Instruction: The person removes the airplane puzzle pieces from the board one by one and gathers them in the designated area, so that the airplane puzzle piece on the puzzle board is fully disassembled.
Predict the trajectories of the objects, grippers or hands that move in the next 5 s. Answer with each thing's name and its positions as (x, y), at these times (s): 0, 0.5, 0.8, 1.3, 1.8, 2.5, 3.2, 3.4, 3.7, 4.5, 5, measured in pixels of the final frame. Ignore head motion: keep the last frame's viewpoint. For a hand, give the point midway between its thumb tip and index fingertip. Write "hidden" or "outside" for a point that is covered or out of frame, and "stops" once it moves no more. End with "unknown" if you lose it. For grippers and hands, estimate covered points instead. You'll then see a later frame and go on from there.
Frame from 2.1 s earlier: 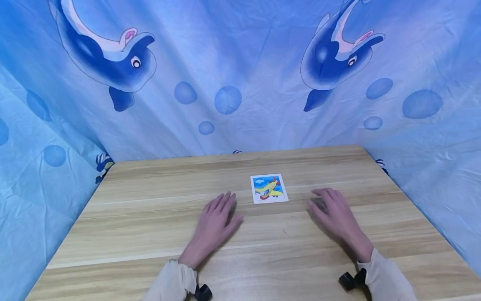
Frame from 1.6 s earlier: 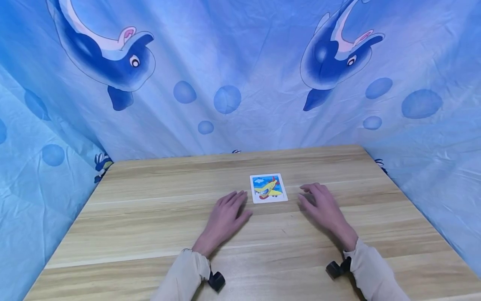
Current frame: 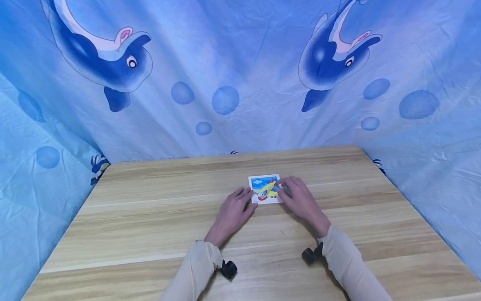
right hand: (274, 188) (265, 184) (261, 184) (255, 183) (252, 182) (251, 182) (251, 181) stops

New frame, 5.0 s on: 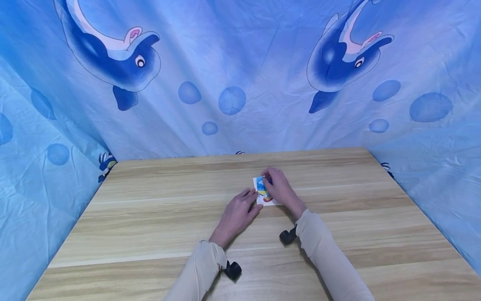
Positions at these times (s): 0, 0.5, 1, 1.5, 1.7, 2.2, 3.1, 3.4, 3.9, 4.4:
blue puzzle piece with white cloud: (261, 182) (260, 182) (267, 181) (282, 180) (289, 181) (299, 182) (301, 184) stops
right hand: (258, 179) (257, 179) (265, 178) (281, 178) (288, 178) (298, 179) (300, 182) (300, 182) (300, 179) (284, 179)

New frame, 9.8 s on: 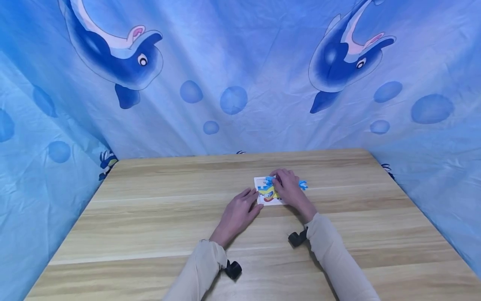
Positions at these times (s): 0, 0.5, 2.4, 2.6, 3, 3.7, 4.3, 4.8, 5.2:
blue sky puzzle piece: (269, 181) (272, 180) (304, 181) (307, 181) (315, 183) (317, 185) stops
right hand: (267, 179) (270, 179) (304, 179) (309, 180) (317, 181) stops

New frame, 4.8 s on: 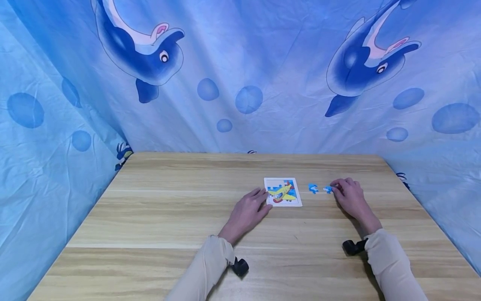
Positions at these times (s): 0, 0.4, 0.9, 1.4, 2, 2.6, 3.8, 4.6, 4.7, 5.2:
puzzle piece with airplane tail: (289, 184) (289, 184) (289, 184) (289, 184) (289, 184) (289, 183) (291, 182) (311, 184) (315, 184) (328, 186)
right hand: (331, 187) (330, 185) (312, 183) (297, 183) (290, 183) (289, 182) (290, 179) (311, 180) (315, 181) (330, 182)

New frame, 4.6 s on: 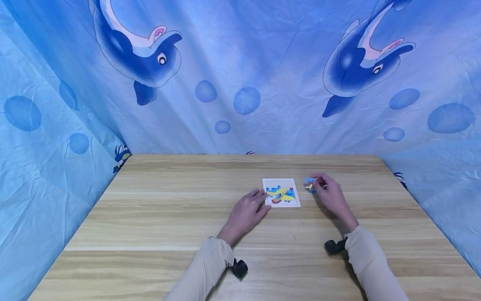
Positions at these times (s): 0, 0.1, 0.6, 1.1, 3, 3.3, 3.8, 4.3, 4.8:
puzzle piece with airplane tail: (309, 184) (313, 184) (326, 186) (341, 188) (345, 192) stops
right hand: (309, 181) (313, 181) (328, 182) (342, 184) (344, 185) (322, 183) (297, 185) (282, 188) (272, 190)

